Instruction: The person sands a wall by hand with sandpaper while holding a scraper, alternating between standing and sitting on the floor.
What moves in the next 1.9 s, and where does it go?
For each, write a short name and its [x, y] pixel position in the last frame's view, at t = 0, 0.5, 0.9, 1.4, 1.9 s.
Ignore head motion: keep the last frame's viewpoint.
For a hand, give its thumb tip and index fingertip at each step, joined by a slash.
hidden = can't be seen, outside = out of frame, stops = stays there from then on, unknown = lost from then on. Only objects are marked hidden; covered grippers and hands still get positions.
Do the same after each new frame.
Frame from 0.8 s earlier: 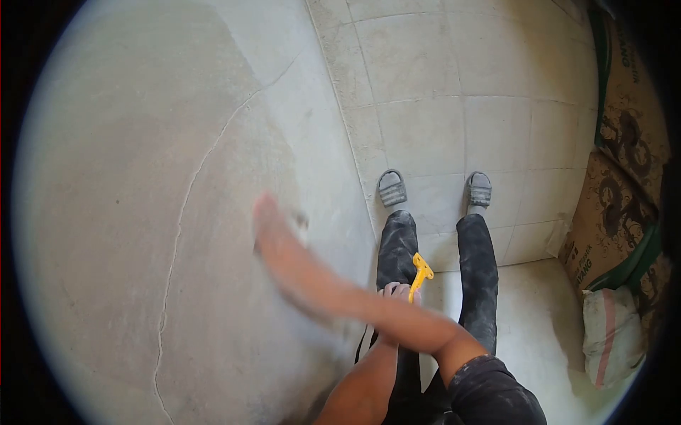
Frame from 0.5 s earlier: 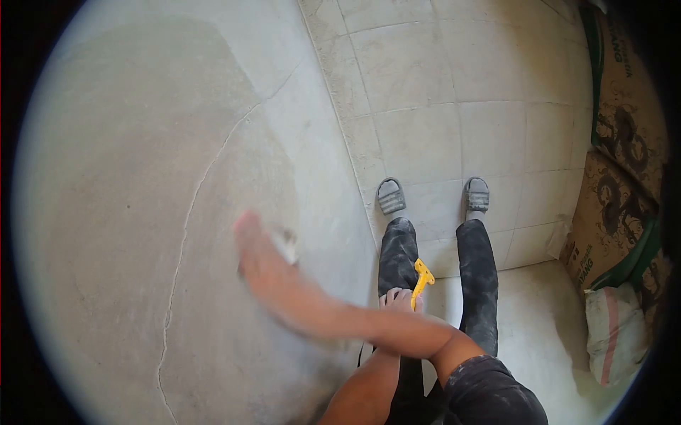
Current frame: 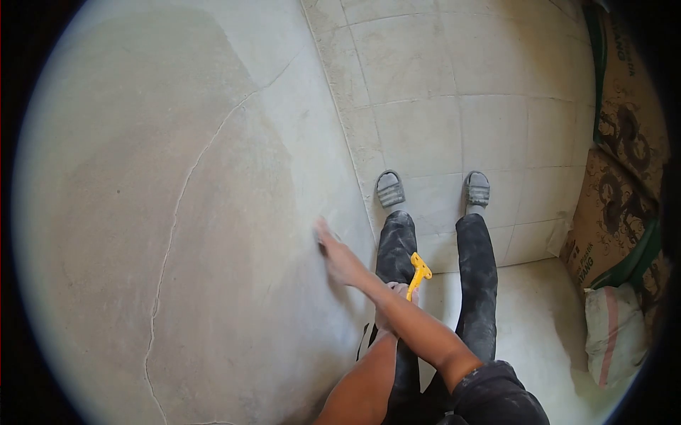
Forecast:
white sandpaper piece: [322, 240] [324, 219] [327, 234] [317, 263] [312, 234]
right hand: [327, 253]/[314, 221] [304, 228]/[310, 203] [306, 250]/[307, 226] [301, 272]/[301, 246] [312, 255]/[313, 232]

